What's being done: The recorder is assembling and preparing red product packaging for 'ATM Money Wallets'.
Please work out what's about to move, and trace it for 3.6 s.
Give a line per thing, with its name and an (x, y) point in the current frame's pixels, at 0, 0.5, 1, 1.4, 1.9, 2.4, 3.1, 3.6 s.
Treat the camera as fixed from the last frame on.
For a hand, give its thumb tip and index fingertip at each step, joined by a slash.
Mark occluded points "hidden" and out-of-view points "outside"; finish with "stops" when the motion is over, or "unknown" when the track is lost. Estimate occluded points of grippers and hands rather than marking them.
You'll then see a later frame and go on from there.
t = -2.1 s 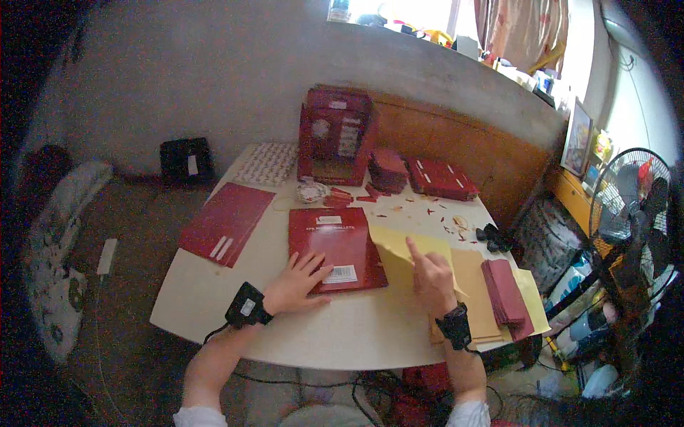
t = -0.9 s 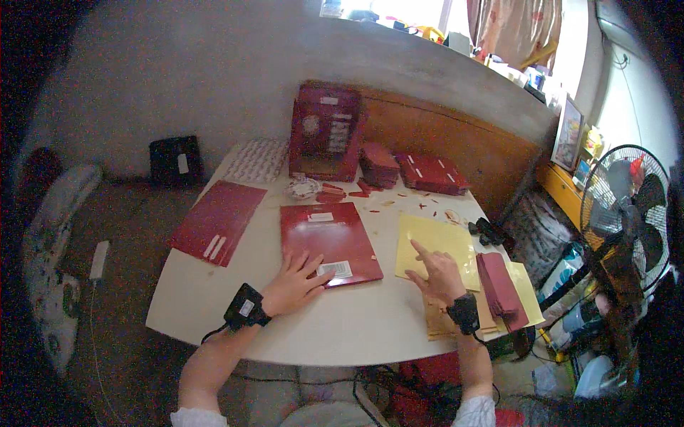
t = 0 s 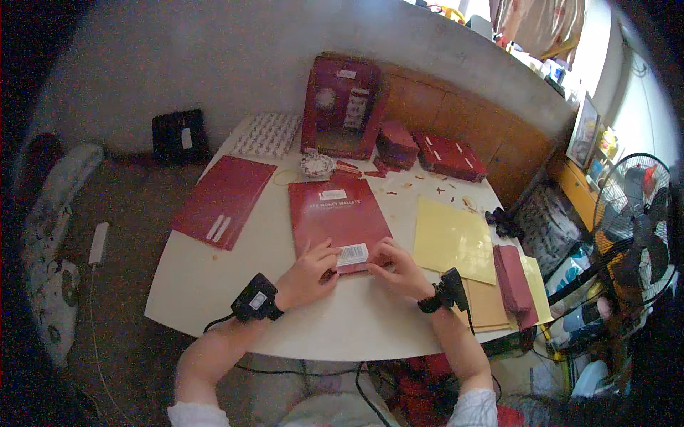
red money wallet packaging box: (340, 224) (339, 224) (340, 223) (334, 221) (324, 209) (319, 207) (317, 206) (314, 206)
left hand: (335, 277)/(334, 269) (335, 277)/(341, 266) (334, 277)/(341, 265) (333, 276)/(337, 265) (323, 266)/(325, 259) (318, 265)/(321, 256) (314, 263)/(319, 254) (312, 263)/(317, 254)
right hand: (369, 266)/(373, 261) (365, 276)/(367, 267) (364, 276)/(365, 267) (363, 276)/(363, 265) (354, 270)/(356, 261) (348, 265)/(351, 257) (346, 263)/(347, 255) (342, 263)/(344, 253)

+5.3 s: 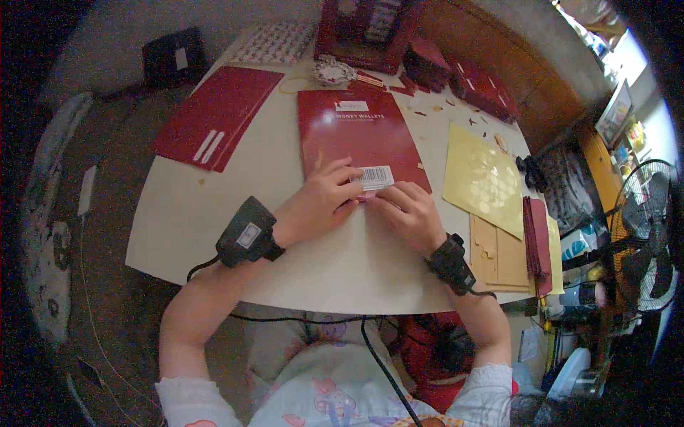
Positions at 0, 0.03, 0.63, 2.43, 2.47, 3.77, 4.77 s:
right hand: (383, 211)/(371, 200) (383, 212)/(371, 199) (384, 208)/(375, 195) (427, 174)/(428, 164) (424, 173)/(425, 166) (431, 119)/(436, 121) (388, 193)/(390, 184)

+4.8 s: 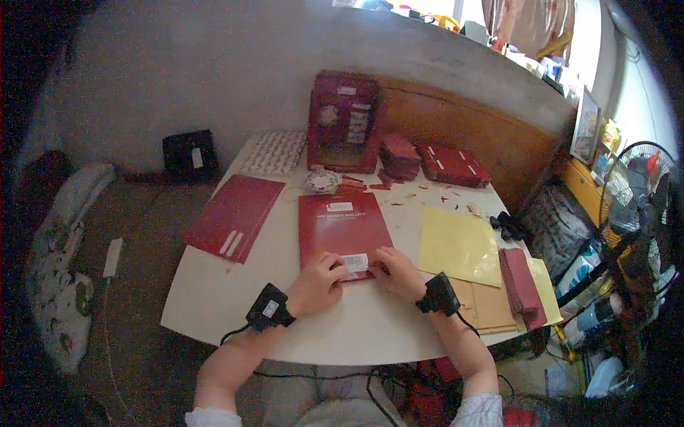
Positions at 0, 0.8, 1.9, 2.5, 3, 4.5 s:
right hand: (373, 273)/(373, 265) (352, 282)/(353, 274) (352, 281)/(351, 264) (369, 279)/(360, 273) (375, 280)/(360, 274) (373, 286)/(356, 276)

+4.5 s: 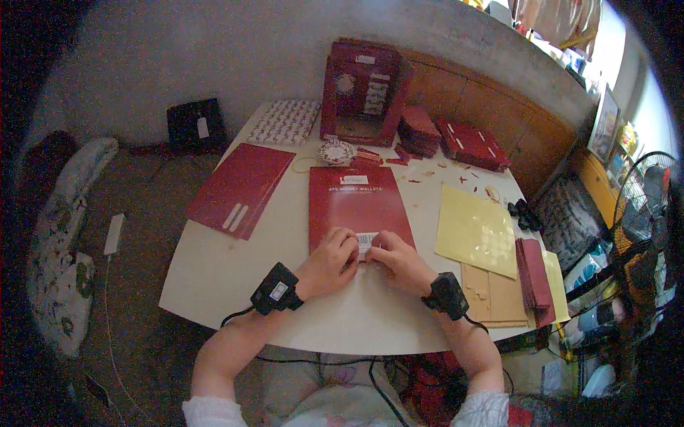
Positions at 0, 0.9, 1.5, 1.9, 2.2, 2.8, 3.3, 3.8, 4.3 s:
left hand: (354, 264)/(355, 247) (353, 263)/(355, 248) (354, 263)/(355, 246) (354, 262)/(355, 246) (354, 263)/(355, 248) (354, 263)/(354, 248) (353, 260)/(353, 247) (360, 256)/(353, 239) (351, 250)/(344, 234)
right hand: (383, 268)/(367, 256) (386, 264)/(373, 255) (384, 266)/(369, 256) (380, 267)/(364, 257) (381, 269)/(363, 256) (390, 266)/(371, 250) (368, 256)/(377, 248) (375, 254)/(381, 245) (388, 245)/(391, 236)

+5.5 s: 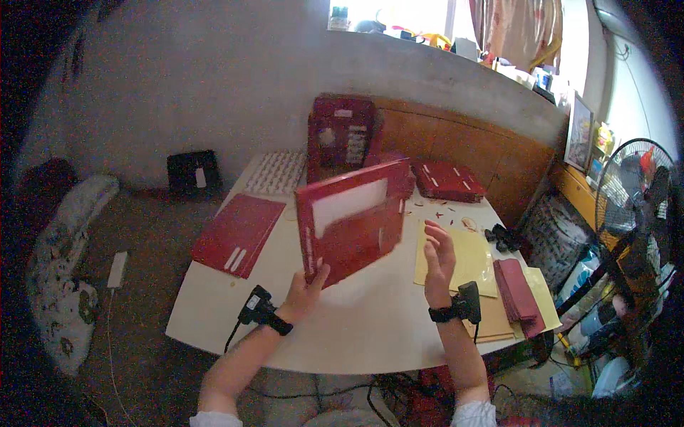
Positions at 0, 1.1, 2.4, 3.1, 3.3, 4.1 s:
red money wallet packaging box: (355, 222) (337, 274) (341, 284) (339, 290) (340, 290) (343, 295)
red cardboard window cutout: hidden (327, 275) (332, 284) (332, 289) (333, 290) (345, 296)
left hand: (324, 271)/(324, 274) (333, 294)/(321, 256) (343, 304)/(330, 258) (347, 307)/(339, 264) (347, 304)/(339, 266) (348, 302)/(345, 282)
right hand: (427, 244)/(428, 228) (383, 264)/(381, 256) (376, 266)/(367, 267) (368, 278)/(360, 273) (365, 282)/(355, 274) (356, 293)/(356, 269)

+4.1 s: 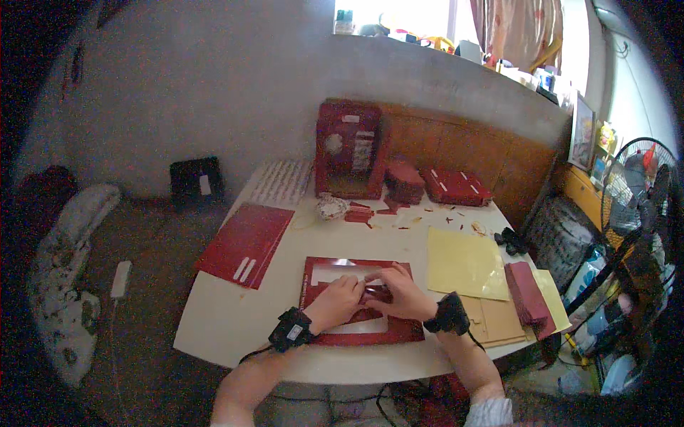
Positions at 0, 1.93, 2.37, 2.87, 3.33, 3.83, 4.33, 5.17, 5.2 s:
red money wallet packaging box: (359, 301) (363, 301) (366, 309) (368, 311) (373, 312) (375, 310) (365, 306) stops
left hand: (363, 307)/(361, 287) (338, 298)/(340, 274) (346, 295)/(342, 290) (345, 296)/(345, 294) (338, 294)/(336, 290) (341, 300)/(342, 297) (368, 310)/(370, 300) (357, 303)/(359, 296) (355, 304)/(357, 295)
right hand: (372, 299)/(372, 274) (377, 295)/(379, 292) (373, 292)/(374, 287) (375, 294)/(377, 292) (393, 289)/(390, 282) (398, 289)/(395, 283) (382, 287)/(383, 282) (377, 300)/(375, 292) (378, 301)/(375, 292)

